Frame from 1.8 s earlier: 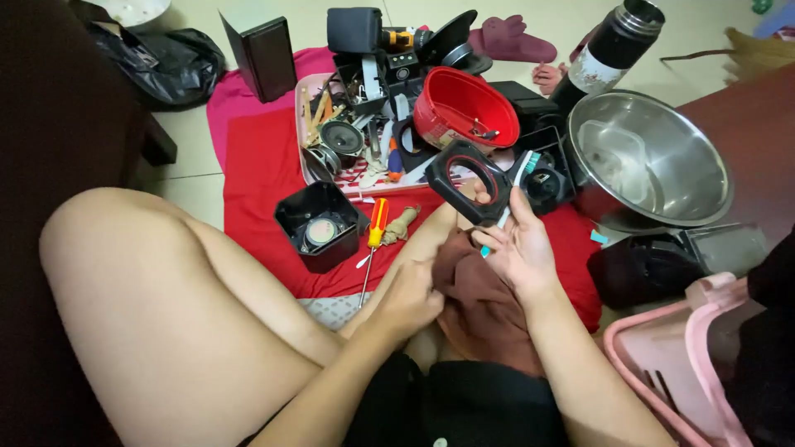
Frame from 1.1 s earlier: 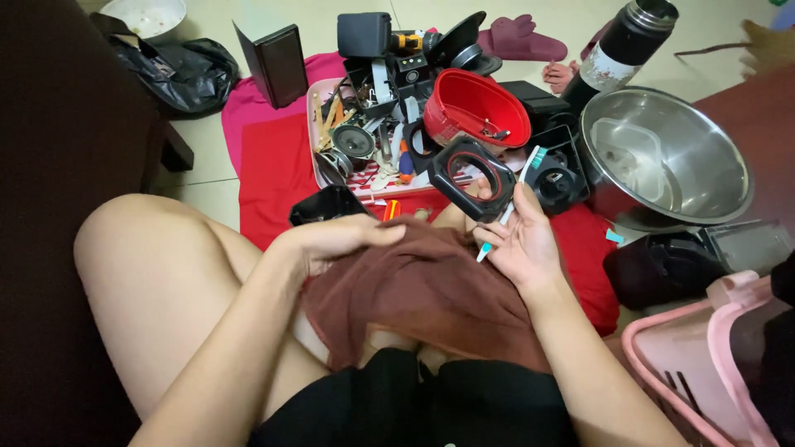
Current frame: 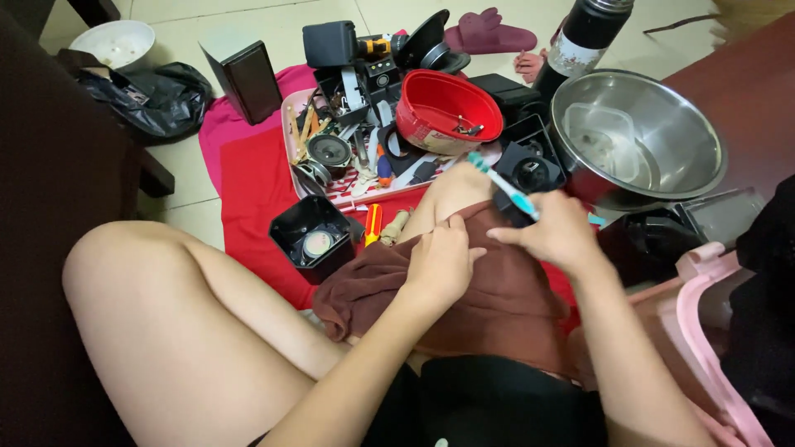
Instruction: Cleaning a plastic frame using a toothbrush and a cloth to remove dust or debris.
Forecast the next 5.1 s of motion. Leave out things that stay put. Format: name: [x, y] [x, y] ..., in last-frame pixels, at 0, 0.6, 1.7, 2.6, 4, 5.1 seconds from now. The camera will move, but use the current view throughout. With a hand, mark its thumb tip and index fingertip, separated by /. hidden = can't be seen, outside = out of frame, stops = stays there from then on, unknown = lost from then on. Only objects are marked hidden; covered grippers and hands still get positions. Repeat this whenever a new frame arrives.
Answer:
black plastic speaker frame: [517, 205] [577, 170] [511, 188] [502, 183] [502, 186] [495, 197]
white and teal toothbrush: [507, 189] [569, 160] [494, 199] [489, 194] [496, 187] [485, 195]
brown cloth: [453, 296] [484, 277] [448, 269] [436, 262] [446, 262] [456, 268]
left hand: [479, 252]/[457, 238] [497, 266]/[497, 249] [382, 281]/[394, 263] [360, 269]/[362, 260] [252, 302]/[266, 296] [517, 374]/[518, 375]
right hand: [497, 242]/[520, 223] [562, 200]/[583, 195] [491, 223]/[508, 214] [482, 220]/[504, 203] [485, 216]/[509, 206] [487, 238]/[501, 202]

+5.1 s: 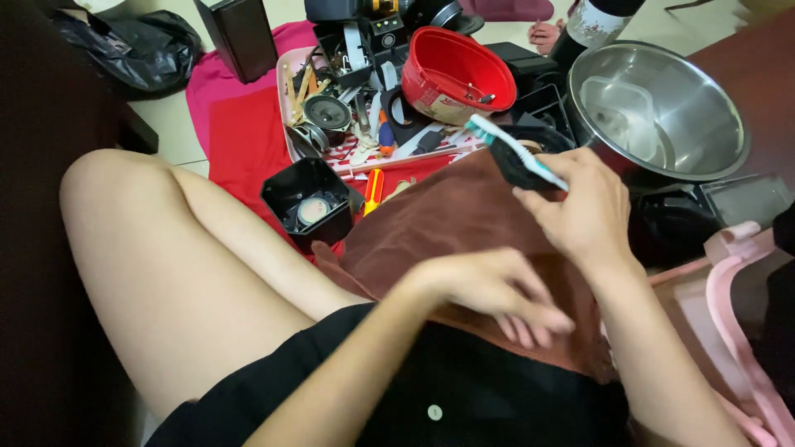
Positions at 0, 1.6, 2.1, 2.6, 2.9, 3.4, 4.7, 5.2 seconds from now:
black plastic speaker frame: [532, 156] [493, 43] [493, 49] [496, 46] [501, 59] [518, 108] [481, 184] [417, 216]
white and teal toothbrush: [522, 154] [652, 78] hidden hidden hidden [652, 74] [622, 57] [467, 65]
left hand: [560, 326]/[554, 330] [480, 43]/[478, 52] [480, 45]/[475, 58] [479, 45]/[476, 54] [483, 55]/[480, 66] [488, 105]/[487, 114] [446, 187]/[450, 193] [395, 249]/[397, 210]
right hand: [521, 198]/[537, 162] [645, 104]/[657, 104] unknown

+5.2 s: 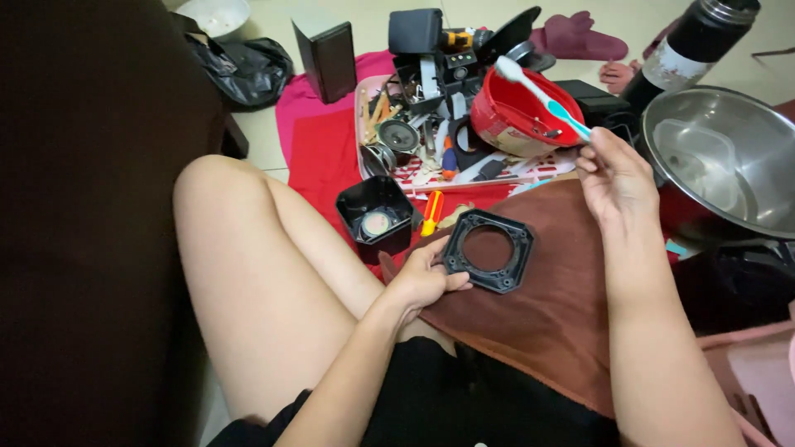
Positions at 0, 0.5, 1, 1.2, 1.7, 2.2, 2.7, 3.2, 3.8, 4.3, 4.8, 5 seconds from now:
white and teal toothbrush: [555, 109] [541, 176] [526, 182] [523, 185] [513, 201] [499, 195] [505, 190] [503, 191] [494, 195] stops
left hand: [463, 281]/[467, 241] [475, 268]/[456, 227] [474, 262]/[459, 222] [471, 266]/[456, 226] [469, 270]/[455, 231] [466, 272]/[449, 232] [466, 273]/[451, 231] [464, 273]/[446, 230] [457, 275]/[451, 233] stops
right hand: [601, 135]/[600, 131] [580, 133]/[579, 144] [556, 140]/[562, 143] [552, 144]/[557, 146] [527, 153]/[533, 155] [522, 149]/[523, 154] [530, 148]/[531, 150] [527, 149]/[526, 149] [519, 151]/[517, 151] stops

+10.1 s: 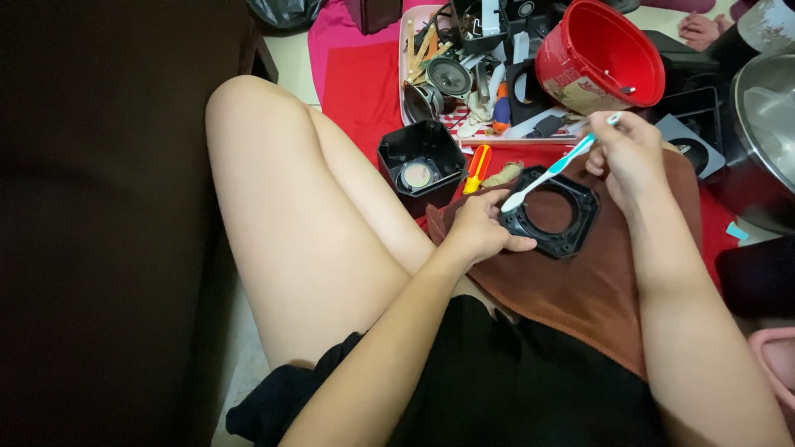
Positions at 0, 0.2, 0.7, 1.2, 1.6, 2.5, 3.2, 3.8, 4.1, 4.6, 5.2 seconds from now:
black plastic speaker frame: [549, 211] [548, 213] [548, 214] [547, 212] [548, 211] [548, 217] [549, 218] [560, 227] stops
white and teal toothbrush: [562, 163] [575, 158] [564, 163] [563, 160] [558, 163] [556, 170] [580, 161] [591, 212] [590, 209] [583, 203] [582, 203]
left hand: [526, 248]/[508, 197] [525, 249]/[508, 198] [525, 249]/[507, 198] [524, 248]/[508, 198] [524, 247]/[508, 198] [525, 250]/[508, 200] [503, 193]/[498, 198] [515, 200]/[519, 200] [511, 203]/[517, 202] stops
right hand: [600, 115]/[596, 118] [619, 111]/[612, 112] [604, 113]/[596, 114] [603, 110]/[597, 111] [598, 112]/[589, 111] [581, 134]/[577, 122] [615, 126]/[611, 119] [613, 162]/[604, 151] [617, 159]/[610, 155] [620, 143]/[605, 156] [626, 139]/[606, 150]

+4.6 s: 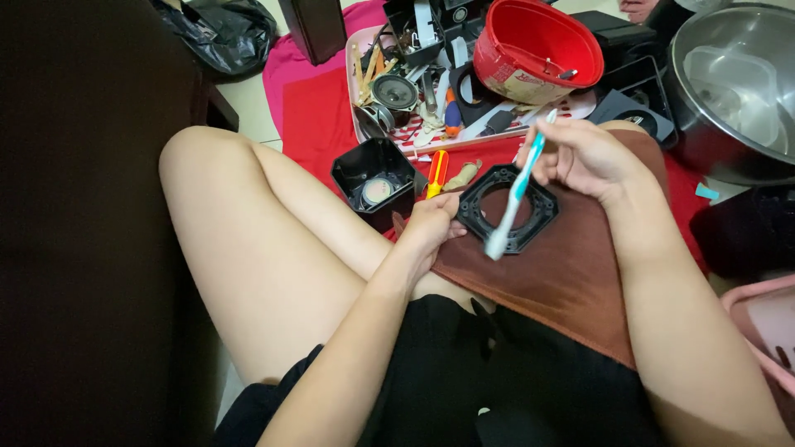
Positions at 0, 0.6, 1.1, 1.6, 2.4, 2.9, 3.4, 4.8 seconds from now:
black plastic speaker frame: [507, 209] [506, 209] [507, 209] [506, 208] [506, 209] [505, 209] [505, 218] [479, 207]
white and teal toothbrush: [520, 185] [520, 184] [526, 190] [523, 183] [524, 155] [514, 171] [530, 185] [554, 151]
left hand: [456, 195]/[466, 194] [452, 196]/[462, 197] [453, 195]/[463, 194] [452, 194]/[461, 194] [455, 197]/[469, 198] [452, 195]/[459, 195] [457, 204]/[457, 207] [434, 187]/[439, 200]
right hand: [542, 121]/[531, 136] [546, 117]/[532, 130] [542, 119]/[527, 130] [540, 114]/[523, 121] [576, 96]/[551, 100] [553, 109]/[532, 111] [549, 116]/[529, 119] [579, 82]/[567, 83]

